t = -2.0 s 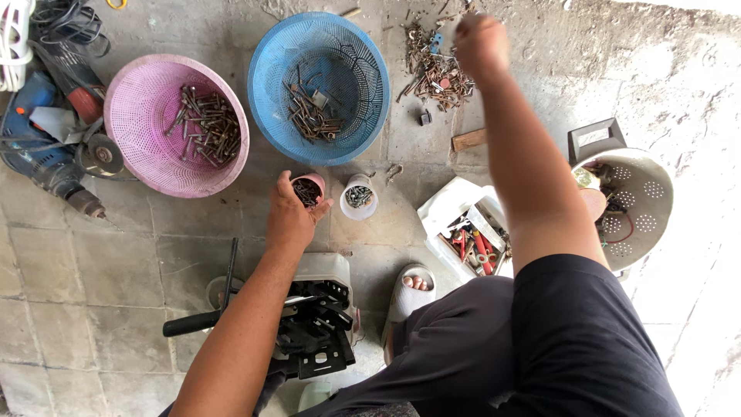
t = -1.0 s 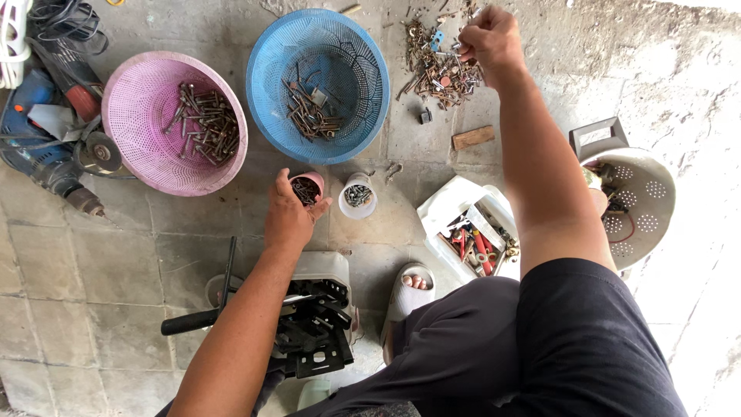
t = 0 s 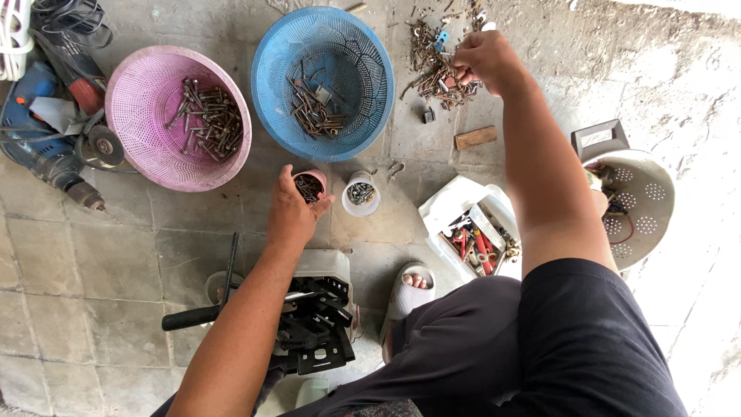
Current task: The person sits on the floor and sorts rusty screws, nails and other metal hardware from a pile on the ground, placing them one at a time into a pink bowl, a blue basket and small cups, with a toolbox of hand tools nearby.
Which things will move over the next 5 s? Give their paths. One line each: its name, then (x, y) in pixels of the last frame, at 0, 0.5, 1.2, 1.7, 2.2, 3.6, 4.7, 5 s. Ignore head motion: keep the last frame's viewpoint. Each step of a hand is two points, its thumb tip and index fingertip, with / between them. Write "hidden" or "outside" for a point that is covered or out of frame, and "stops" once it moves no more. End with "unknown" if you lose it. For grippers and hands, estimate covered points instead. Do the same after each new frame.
right hand: (452, 56)/(455, 59) (445, 43)/(448, 42) (472, 28)/(469, 32) (486, 3)/(471, 14) (458, 68)/(457, 63) (480, 39)/(479, 37) (479, 85)/(484, 77) (476, 91)/(483, 89)

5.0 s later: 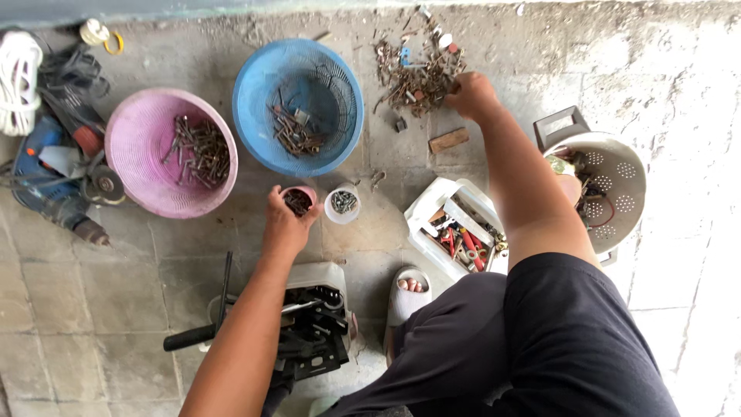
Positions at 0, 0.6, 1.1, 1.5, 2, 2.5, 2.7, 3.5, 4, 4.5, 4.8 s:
left hand: (324, 206)/(275, 183) (364, 208)/(350, 168) stops
right hand: (447, 97)/(453, 94) (448, 86)/(452, 86) (443, 100)/(448, 103) (461, 74)/(457, 74) (442, 75)/(437, 73) (435, 86)/(441, 84) (443, 86)/(447, 88) (444, 91)/(441, 89) (455, 93)/(460, 91) (439, 107)/(447, 101) (434, 107)/(448, 106)

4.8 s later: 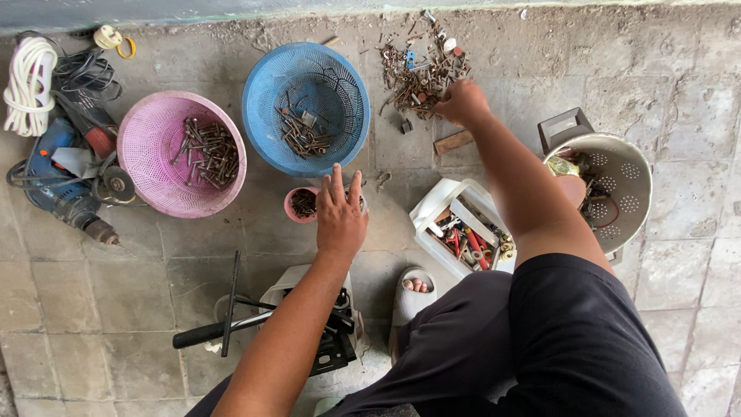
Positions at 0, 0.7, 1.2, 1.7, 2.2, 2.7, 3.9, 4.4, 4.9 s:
bunch of small screws: hidden hidden (391, 130) (322, 202) (343, 195) hidden hidden hidden hidden
left hand: (365, 208)/(354, 170) (330, 212)/(277, 167) (336, 212)/(321, 184) (321, 214)/(309, 204) (323, 209)/(314, 197) (315, 202)/(308, 190) (368, 216)/(343, 161) stops
right hand: (436, 111)/(449, 110) (433, 108)/(448, 112) (391, 136)/(396, 135) (332, 199)/(329, 198) (333, 178)/(335, 199) (335, 191)/(340, 218) (432, 108)/(434, 101) (437, 105)/(441, 104) (387, 160)/(385, 162)

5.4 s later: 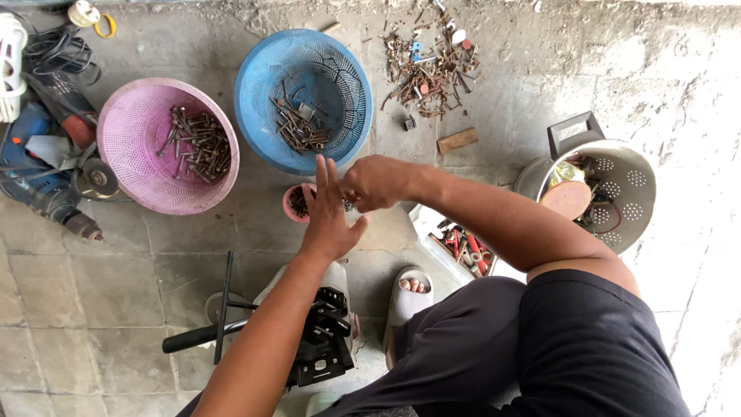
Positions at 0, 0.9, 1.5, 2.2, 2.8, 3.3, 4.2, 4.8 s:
small wooden block: (457, 140) (453, 146) (471, 26) (450, 6) (435, 34) (399, 31) (414, 46) (332, 40)
left hand: (367, 218)/(327, 160) (334, 213)/(290, 169) (331, 217)/(291, 170) (328, 216)/(291, 171) (329, 217)/(293, 172) (332, 227)/(294, 177) (283, 166)/(264, 156) (328, 188)/(296, 162)
right hand: (361, 205)/(361, 200) (461, 144)/(459, 124) (480, 43)/(480, 40) (460, 20)/(457, 23) (438, 35)/(433, 35) (398, 18)/(389, 33) (419, 58)/(403, 55) (336, 14)/(340, 17)

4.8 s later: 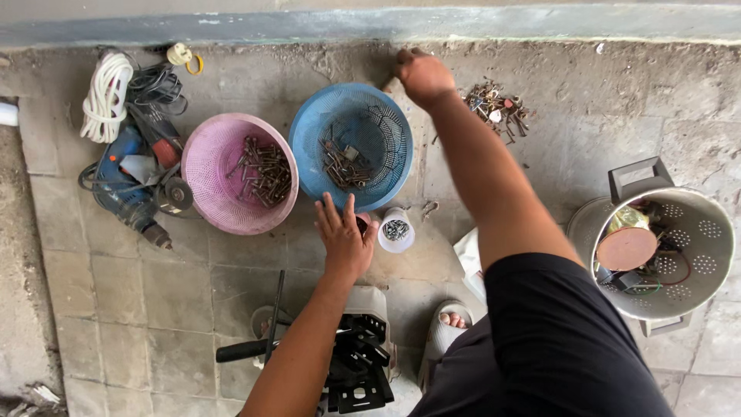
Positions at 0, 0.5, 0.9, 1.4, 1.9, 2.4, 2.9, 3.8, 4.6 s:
small wooden block: (393, 85) (498, 84) (505, 94) (505, 94) (505, 94) (505, 94) (505, 94) (497, 105) (504, 119)
small black square part: (461, 162) (461, 162) (461, 162) (461, 162) (461, 162) (637, 195) hidden hidden hidden
right hand: (399, 62)/(402, 63) (510, 93)/(508, 87) (459, 95)/(445, 88) (449, 86)/(448, 82) (456, 169)/(464, 146) (652, 174)/(624, 173) (619, 177)/(623, 171) (507, 121)/(509, 103) (513, 128)/(521, 122)

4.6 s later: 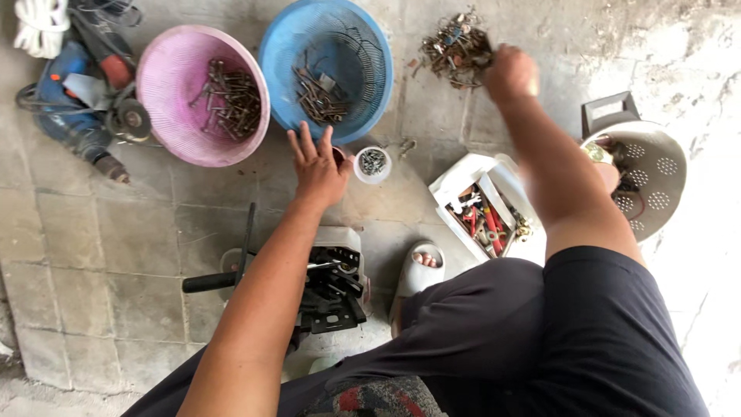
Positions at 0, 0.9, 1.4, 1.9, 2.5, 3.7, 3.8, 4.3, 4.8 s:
small wooden block: (486, 52) (461, 69) (459, 64) (446, 51) (518, 25) stops
handful of rusty scrap hardware: (456, 51) (456, 51) (456, 51) (456, 51) (451, 37) (461, 47) (466, 46) (436, 31) (340, 101)
left hand: (352, 163)/(326, 128) (354, 161)/(326, 127) (353, 162)/(326, 127) (353, 164)/(325, 130) (353, 162)/(325, 129) (354, 163)/(325, 129) (354, 163)/(325, 129) (346, 158)/(331, 130) (363, 138)/(344, 118)
right hand: (493, 66)/(501, 59) (482, 61)/(475, 52) (479, 65)/(475, 56) (463, 67)/(464, 70) (439, 76)/(443, 18) (471, 55)/(466, 38) (474, 55)/(471, 39) (433, 36)/(433, 26) (391, 34)/(385, 21)

